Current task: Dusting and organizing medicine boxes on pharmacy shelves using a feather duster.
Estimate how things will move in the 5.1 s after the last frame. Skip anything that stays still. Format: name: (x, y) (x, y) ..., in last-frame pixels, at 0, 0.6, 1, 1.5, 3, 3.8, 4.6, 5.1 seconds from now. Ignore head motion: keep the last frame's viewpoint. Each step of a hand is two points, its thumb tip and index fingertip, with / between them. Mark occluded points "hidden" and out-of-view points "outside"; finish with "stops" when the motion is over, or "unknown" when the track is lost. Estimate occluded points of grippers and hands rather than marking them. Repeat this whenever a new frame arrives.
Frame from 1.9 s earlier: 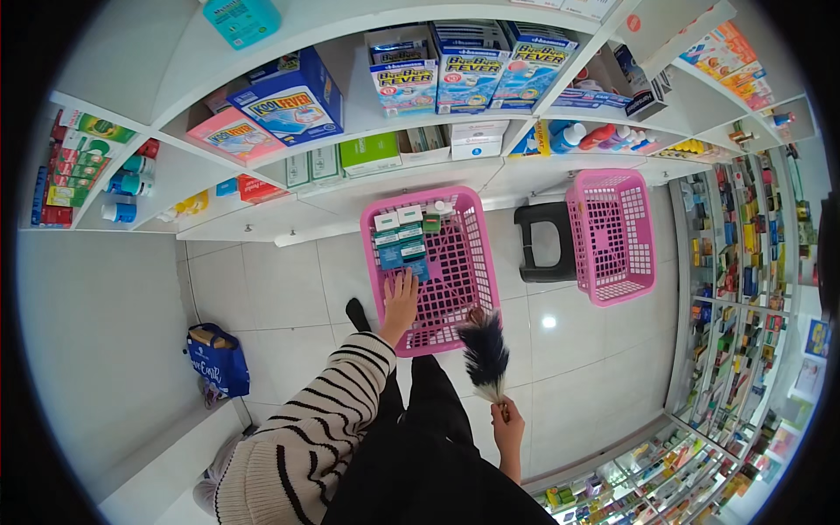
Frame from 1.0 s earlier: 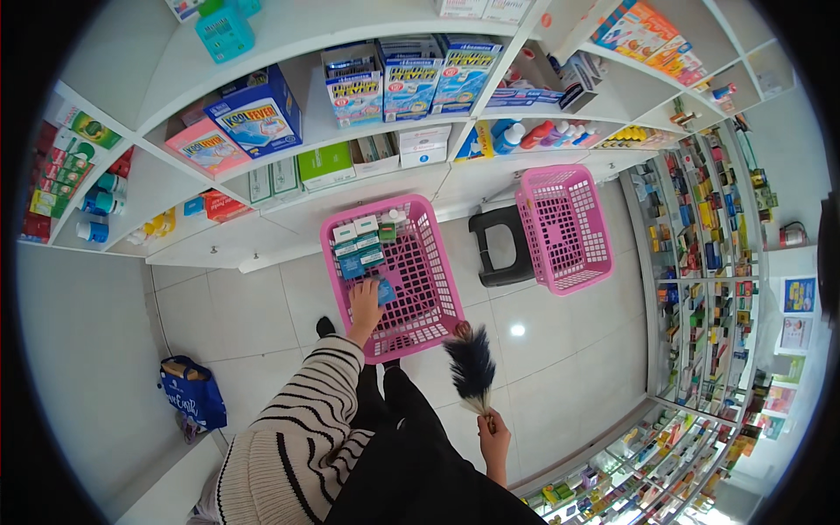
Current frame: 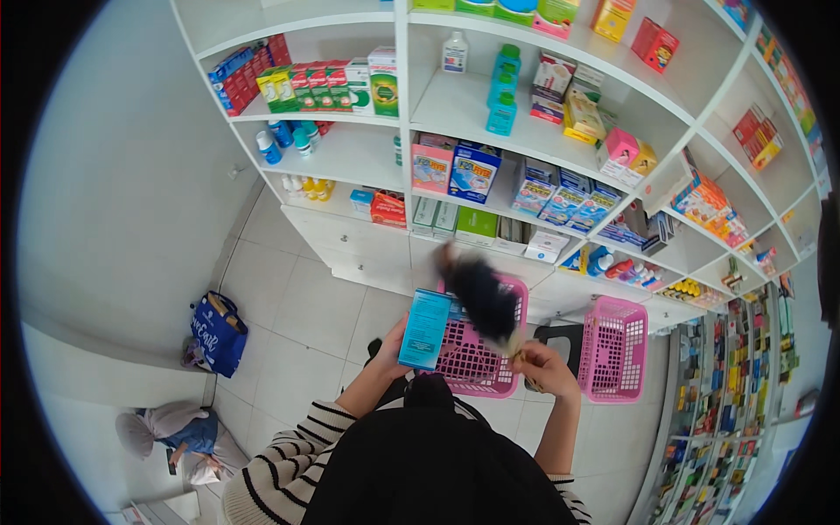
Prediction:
black feather duster: (483, 299) (437, 322) (423, 359) (561, 272) (483, 321) (499, 322) (472, 334) (479, 322)
light blue medicine box: (425, 329) (410, 325) (417, 312) (416, 319) (432, 338) (424, 334) (429, 343) (429, 347)
left hand: (409, 315)/(438, 315) (393, 301)/(424, 306) (399, 299)/(432, 308) (392, 299)/(428, 305) (414, 318)/(444, 323) (399, 311)/(444, 321) (412, 320)/(439, 325) (414, 326)/(441, 334)
right hand: (515, 367)/(509, 352) (496, 370)/(483, 355) (489, 374)/(476, 362) (526, 333)/(523, 337) (483, 380)/(488, 374) (491, 381)/(501, 388) (474, 393)/(477, 390) (472, 398)/(473, 397)

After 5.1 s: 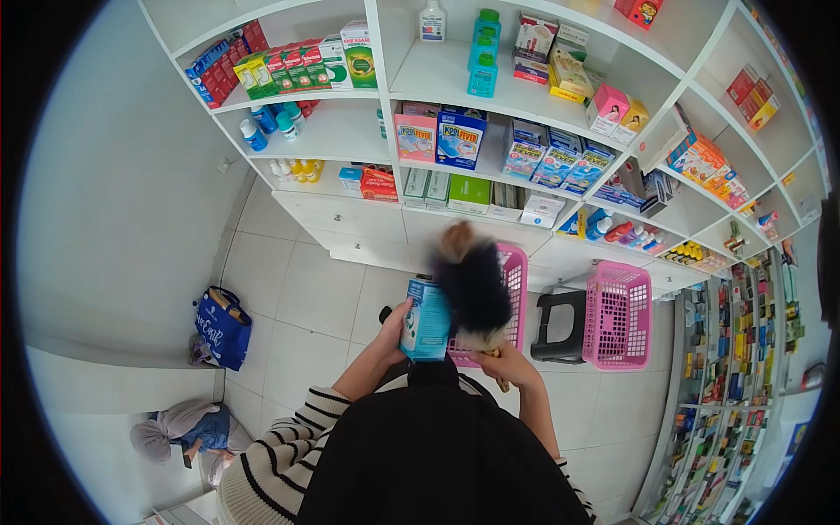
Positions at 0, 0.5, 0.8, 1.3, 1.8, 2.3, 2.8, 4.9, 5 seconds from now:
black feather duster: (475, 291) (431, 341) (535, 271) (417, 370) (415, 351) (456, 304) (462, 301) (424, 359) (426, 333)
light blue medicine box: (425, 320) (425, 298) (421, 326) (424, 313) (431, 305) (423, 325) (409, 319) (431, 306) (421, 293)
left hand: (409, 299)/(437, 305) (411, 315)/(432, 313) (407, 301)/(432, 307) (405, 294)/(429, 299) (404, 291)/(439, 300) (406, 292)/(437, 296) (387, 292)/(433, 298) (406, 297)/(441, 299) (404, 296)/(439, 300)
right hand: (472, 370)/(474, 369) (468, 377)/(469, 375) (506, 333)/(509, 343) (477, 388)/(477, 379) (473, 380)/(473, 372) (476, 366)/(475, 358) (470, 369)/(473, 369) (480, 371)/(484, 364) (480, 368)/(483, 362)

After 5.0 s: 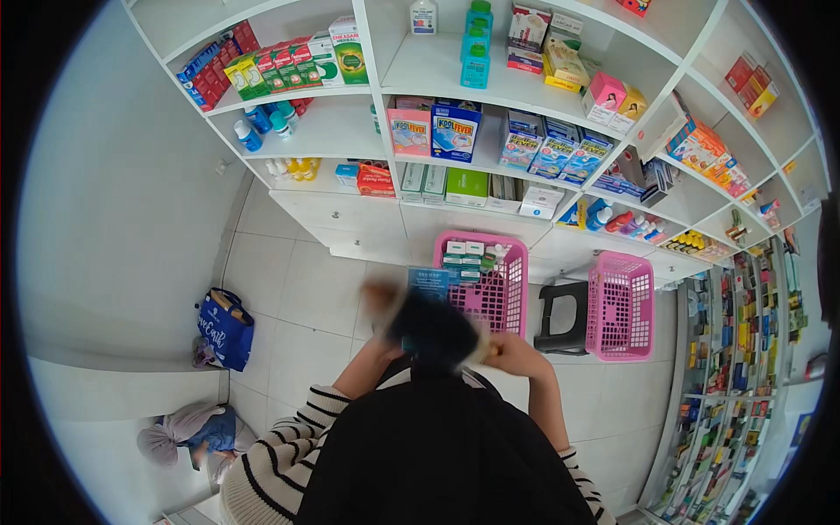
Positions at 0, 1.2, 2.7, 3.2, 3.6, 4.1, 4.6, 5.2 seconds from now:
black feather duster: (433, 328) (389, 277) (395, 227) (476, 252) (497, 276) (514, 282) (553, 323) (538, 374)
light blue medicine box: (428, 289) (339, 281) (331, 213) outside outside outside outside outside
left hand: (411, 291)/(446, 296) (348, 294)/(342, 248) (310, 196)/(339, 194) (273, 7)/outside outside outside (470, 266)/(477, 252) (456, 306)/(461, 291)
right hand: (486, 364)/(489, 357) (442, 311)/(444, 302) (403, 283)/(408, 280) (448, 306)/(454, 310) (462, 327)/(467, 333) (484, 333)/(490, 337) (520, 373)/(522, 382) (518, 414)/(521, 421)

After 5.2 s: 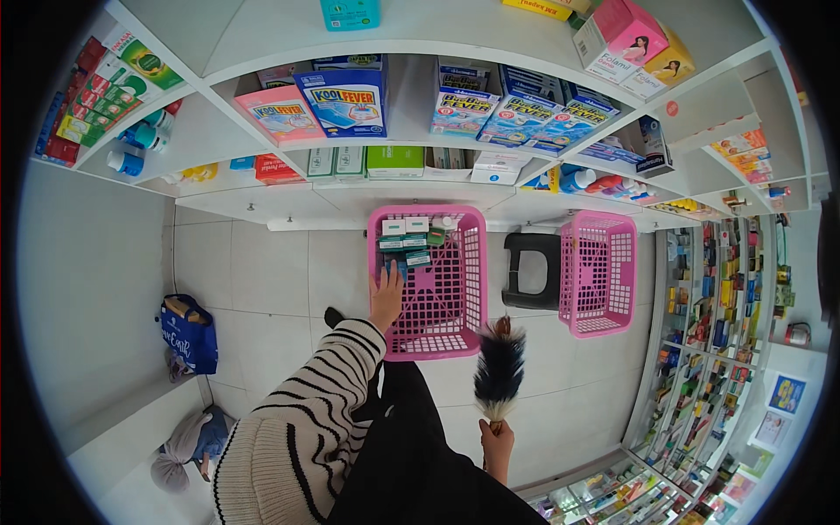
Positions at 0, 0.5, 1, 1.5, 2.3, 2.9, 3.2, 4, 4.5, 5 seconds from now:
black feather duster: (499, 370) (492, 359) (341, 263) (224, 263) (227, 303) (223, 363) (217, 345) (225, 392) (221, 346) (230, 342)
light blue medicine box: (392, 269) (393, 281) (310, 338) (210, 325) (225, 306) (215, 310) (211, 348) (208, 335) (221, 358) (208, 352)
left hand: (394, 290)/(396, 272) (392, 295)/(391, 271) (299, 322)/(287, 273) (189, 337)/(224, 318) (202, 313)/(231, 300) (191, 323)/(225, 317) (188, 328)/(213, 315) (188, 340)/(214, 331) (194, 341)/(226, 335) (179, 338)/(214, 330)
right hand: (480, 421)/(485, 426) (476, 413)/(483, 420) (325, 366)/(341, 339) (262, 366)/(263, 341) (299, 402)/(283, 378) (291, 414)/(276, 394) (288, 406)/(274, 388) (288, 422)/(280, 412) (287, 423)/(277, 406) (291, 416)/(280, 403)

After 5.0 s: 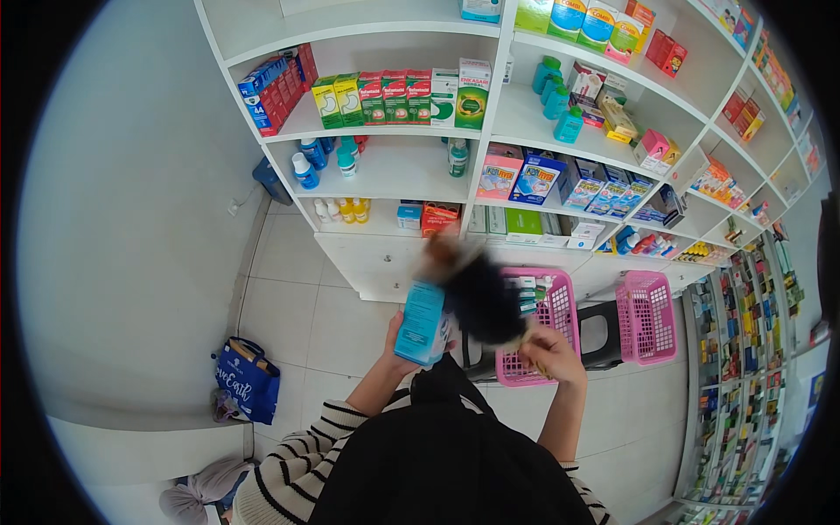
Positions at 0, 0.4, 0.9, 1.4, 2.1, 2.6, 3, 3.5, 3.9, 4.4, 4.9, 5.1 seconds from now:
black feather duster: (480, 297) (471, 293) (439, 341) (433, 375) (475, 294) (453, 301) (418, 342) (422, 354) (421, 335) (454, 301) (461, 260) (456, 278)
light blue medicine box: (423, 324) (433, 328) (433, 307) (434, 320) (425, 328) (412, 339) (418, 321) (410, 316) (403, 312) (394, 307) (414, 278) (416, 288)
left hand: (393, 309)/(435, 306) (407, 308)/(433, 307) (405, 304)/(429, 301) (413, 299)/(445, 303) (403, 299)/(433, 291) (396, 307)/(423, 305) (396, 307)/(426, 312) (400, 313)/(424, 315) (385, 317)/(411, 315) (397, 311)/(384, 282) (416, 302)/(408, 270) (425, 299)/(426, 271)
right hand: (522, 351)/(514, 342) (516, 344)/(511, 341) (505, 360)/(496, 351) (503, 366)/(494, 361) (488, 355)/(490, 357) (463, 366)/(480, 370) (457, 382)/(462, 382) (454, 386)/(458, 380) (448, 392)/(451, 386) (494, 340)/(500, 334) (498, 325)/(503, 319) (504, 325)/(510, 320)

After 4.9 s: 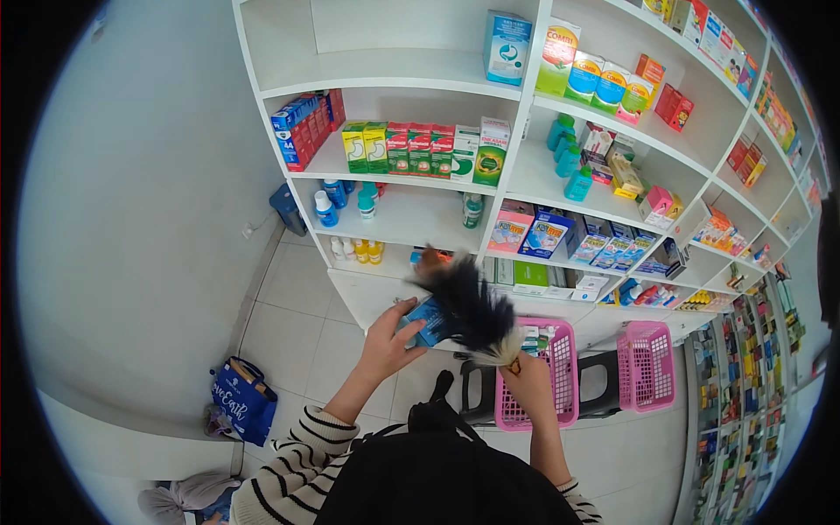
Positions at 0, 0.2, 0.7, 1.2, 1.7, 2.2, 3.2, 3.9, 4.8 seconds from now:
black feather duster: (470, 308) (465, 324) (586, 331) (590, 366) (582, 342) (563, 333) (547, 394) (593, 409) (587, 374)
light blue medicine box: (424, 322) (427, 330) (441, 277) (416, 39) (468, 49) (479, 50) (476, 61) stops
left hand: (425, 344)/(421, 315) (434, 342)/(437, 317) (435, 298)/(432, 273) (433, 40)/(378, 9) (472, 46)/(446, 14) (486, 62)/(453, 24) (508, 417)/(510, 404) (519, 373)/(514, 356) (505, 354)/(514, 354)
right hand: (501, 371)/(506, 365) (506, 370)/(513, 366) (570, 382)/(573, 384) (565, 410)/(566, 416) (564, 385)/(566, 386) (551, 377)/(554, 377) (547, 442)/(551, 434) (599, 446)/(602, 442) (586, 415)/(592, 405)

